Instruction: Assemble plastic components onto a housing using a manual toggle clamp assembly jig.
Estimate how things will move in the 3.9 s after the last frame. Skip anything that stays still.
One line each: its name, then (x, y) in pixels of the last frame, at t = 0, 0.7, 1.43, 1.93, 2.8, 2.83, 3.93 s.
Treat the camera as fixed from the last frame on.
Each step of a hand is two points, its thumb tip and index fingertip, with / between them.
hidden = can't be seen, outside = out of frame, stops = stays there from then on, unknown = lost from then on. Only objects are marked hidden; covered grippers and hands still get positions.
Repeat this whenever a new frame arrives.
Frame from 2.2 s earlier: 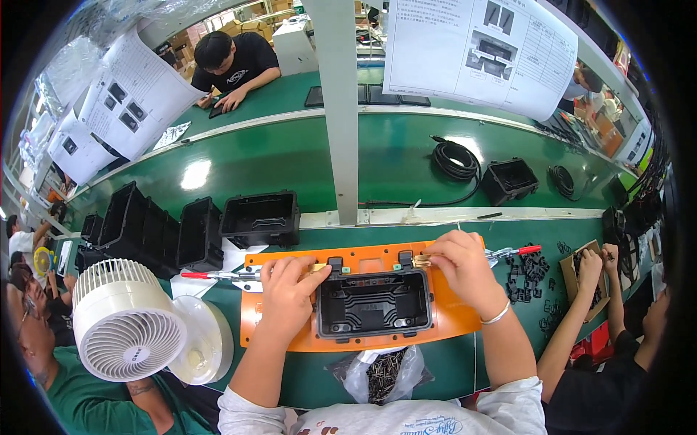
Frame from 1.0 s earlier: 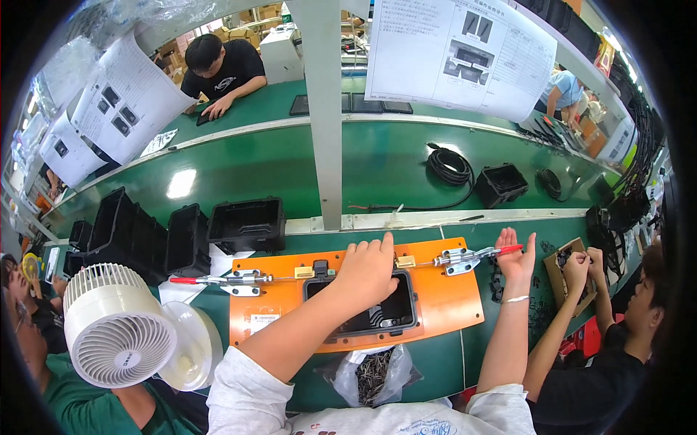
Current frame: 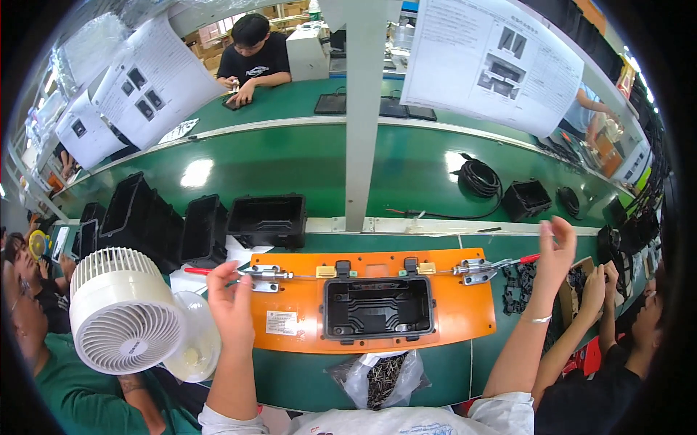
black plastic housing: (378, 308) (378, 308) (378, 308) (378, 308) (402, 309) (401, 310) (454, 169)
red-handled toggle clamp lever: (198, 271) (192, 260) (229, 249) (181, 255) (199, 270) stops
left hand: (248, 278)/(233, 263) (175, 242)/(178, 245) (245, 227)/(245, 255) (182, 231)/(178, 239) (355, 331)/(323, 341) (356, 334)/(324, 344) (265, 225)/(265, 219)
right hand: (543, 223)/(551, 220) (344, 288)/(345, 254) (343, 286)/(343, 251) (345, 288)/(354, 259) (451, 292)/(463, 289) (450, 293)/(463, 289) (470, 186)/(480, 177)

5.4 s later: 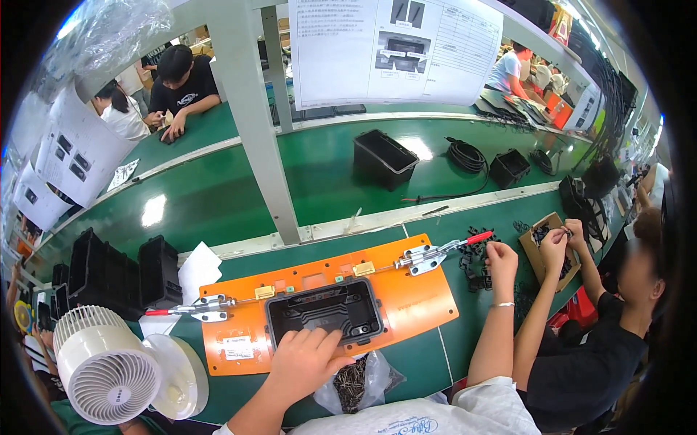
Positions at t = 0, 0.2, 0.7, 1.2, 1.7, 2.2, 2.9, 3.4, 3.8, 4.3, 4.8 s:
small black plastic latch: hidden (487, 253) (482, 257) (368, 332) (359, 339) (364, 265) (352, 266) stops
small black plastic latch: hidden hidden hidden (355, 337) (336, 350) (288, 323) (274, 283) (287, 281) (287, 282) (282, 281) (281, 284)
left hand: (348, 363)/(338, 336) (347, 358)/(336, 335) (345, 354)/(335, 336) (361, 341)/(356, 323) (325, 351)/(338, 350) (284, 328)/(284, 315) (269, 283)/(267, 278) (284, 279)/(276, 279) (285, 282)/(274, 283) (283, 283)/(274, 267) (346, 379)/(346, 372)
right hand: (487, 245)/(486, 244) (498, 244)/(490, 242) (492, 252)/(486, 246) (372, 340)/(366, 323) (364, 342)/(356, 323) (373, 268)/(366, 255) (356, 267)/(348, 261) (365, 289)/(364, 259) (354, 394)/(355, 386) (357, 385)/(354, 381) (360, 387)/(363, 381)

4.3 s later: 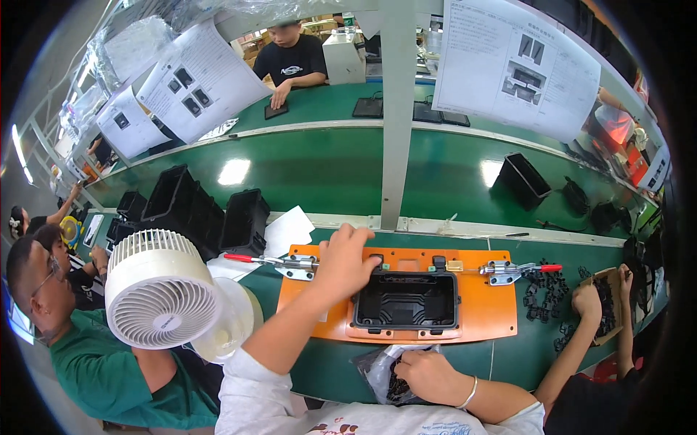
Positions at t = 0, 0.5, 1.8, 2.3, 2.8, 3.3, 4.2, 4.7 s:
red-handled toggle clamp lever: (551, 268) (551, 268) (551, 268) (551, 268) (560, 261) (502, 245) (549, 267) (549, 267)
red-handled toggle clamp lever: (239, 258) (239, 258) (239, 258) (239, 258) (239, 258) (239, 258) (225, 248) (322, 252)
left hand: (377, 261)/(372, 245) (408, 365)/(411, 357) (358, 271)/(357, 266) (392, 277)/(391, 254) (438, 285)/(435, 250) (437, 283)/(434, 252) (237, 239)/(218, 243) (335, 239)/(323, 256)
right hand: (406, 378)/(405, 373) (411, 379)/(415, 374) (459, 283)/(462, 261) (569, 275)/(573, 273) (584, 235)/(577, 253) (490, 231)/(498, 250) (377, 281)/(378, 250) (377, 281)/(378, 250)

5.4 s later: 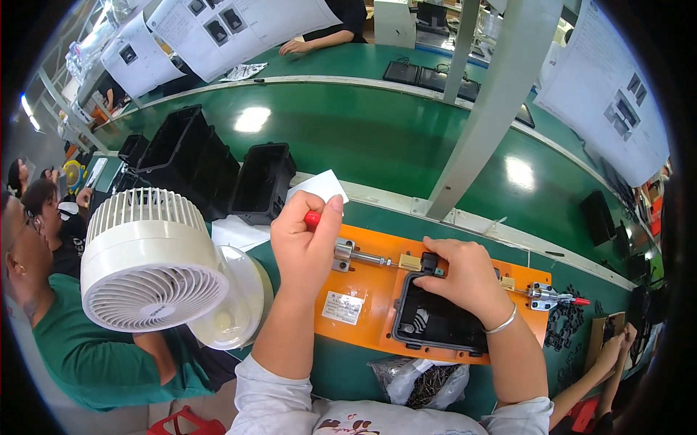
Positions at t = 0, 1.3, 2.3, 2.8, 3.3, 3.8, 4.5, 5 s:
black plastic housing: (438, 320) (438, 320) (438, 320) (438, 320) (438, 320) (438, 320) (445, 310) (491, 321)
black plastic housing: (261, 183) (261, 183) (261, 183) (261, 183) (261, 183) (261, 183) (266, 173) (340, 140)
red-handled toggle clamp lever: (313, 220) (336, 230) (346, 235) (245, 205) (248, 204) (243, 221) stops
small black plastic latch: (429, 261) (428, 263) (427, 263) (427, 263) (427, 263) (425, 264) (425, 264) (459, 251)
left hand: (337, 199)/(325, 222) (357, 208)/(345, 233) (366, 215)/(352, 238) (259, 189)/(253, 186) (264, 193)/(254, 188) (254, 212)/(214, 201) (283, 184)/(272, 179) (314, 187)/(321, 167)
right hand: (421, 281)/(426, 241) (418, 279)/(430, 262) (419, 282)/(430, 256) (419, 282)/(433, 254) (429, 261)/(434, 258) (480, 298)/(509, 262) (488, 321)/(503, 316) (526, 321)/(541, 312)

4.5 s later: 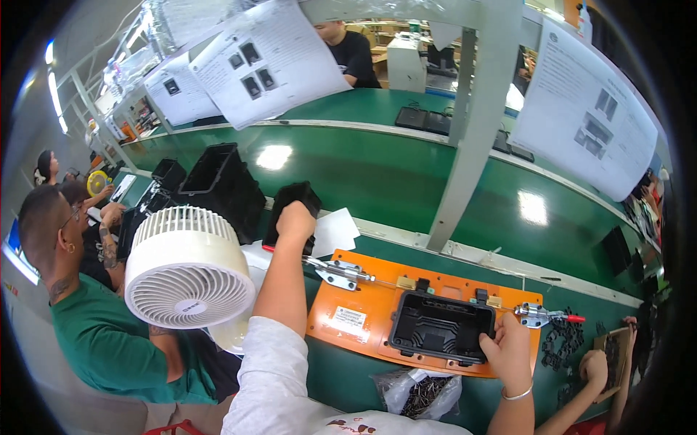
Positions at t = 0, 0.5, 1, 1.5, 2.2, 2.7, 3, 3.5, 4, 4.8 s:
black plastic housing: (442, 327) (483, 327) (571, 239) stops
black plastic housing: (294, 207) (351, 182) (427, 279) (444, 324) stops
small black plastic latch: (423, 285) (448, 271) hidden hidden hidden hidden hidden hidden hidden hidden
small black plastic latch: hidden hidden hidden hidden hidden hidden (562, 347) (499, 354) (497, 347) (431, 330)
small black plastic latch: hidden hidden hidden hidden hidden hidden (569, 356) (508, 365) (515, 358) (499, 337)
left hand: (308, 217)/(299, 212) (333, 218)/(339, 203) (405, 323)/(422, 309) (420, 363)/(442, 345) (402, 384)/(401, 380) (401, 385)/(402, 379) (415, 382)/(416, 376) (486, 373)/(501, 345) (489, 352)/(498, 342) (430, 335)/(443, 316)
right hand: (483, 339)/(497, 334) (514, 334)/(529, 326) (555, 229)/(558, 232) (570, 318)/(584, 302) (559, 340)/(560, 342) (586, 335)/(575, 340) (588, 337)/(584, 337) (514, 358)/(517, 331) (518, 347)/(521, 320) (499, 342)/(502, 318)

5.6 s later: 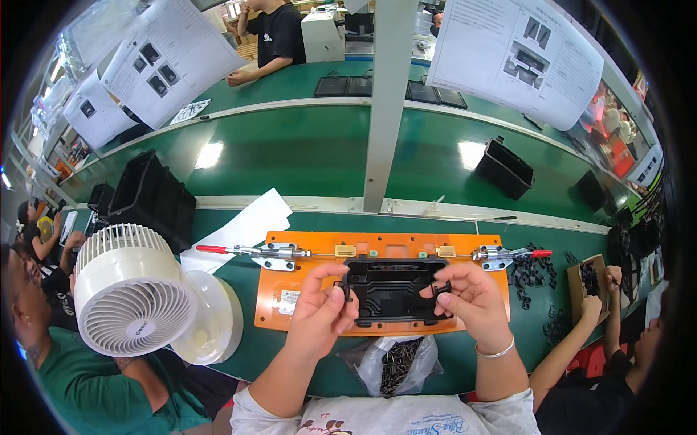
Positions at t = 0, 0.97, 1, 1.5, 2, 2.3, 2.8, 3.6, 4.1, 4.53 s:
small black plastic latch: (342, 288) (343, 250) (346, 248) (353, 243) (359, 245) (360, 245) (363, 248) stops
small black plastic latch: (441, 289) (434, 250) stops
left hand: (335, 287)/(349, 277) (340, 249)/(338, 244) (344, 249)/(341, 245) (352, 243)/(349, 239) (361, 246)/(355, 242) (360, 245)/(352, 241) (361, 251)/(354, 248) (384, 385)/(385, 380) (384, 371)/(381, 367) (375, 326)/(376, 324)
right hand: (441, 297)/(440, 273) (438, 246)/(437, 235) (437, 247)/(437, 238) (434, 251)/(435, 242) (431, 249)/(437, 244) (430, 249)/(436, 243) (427, 251)/(436, 243) (404, 363)/(406, 357) (400, 367)/(402, 364) (456, 262)/(457, 259)

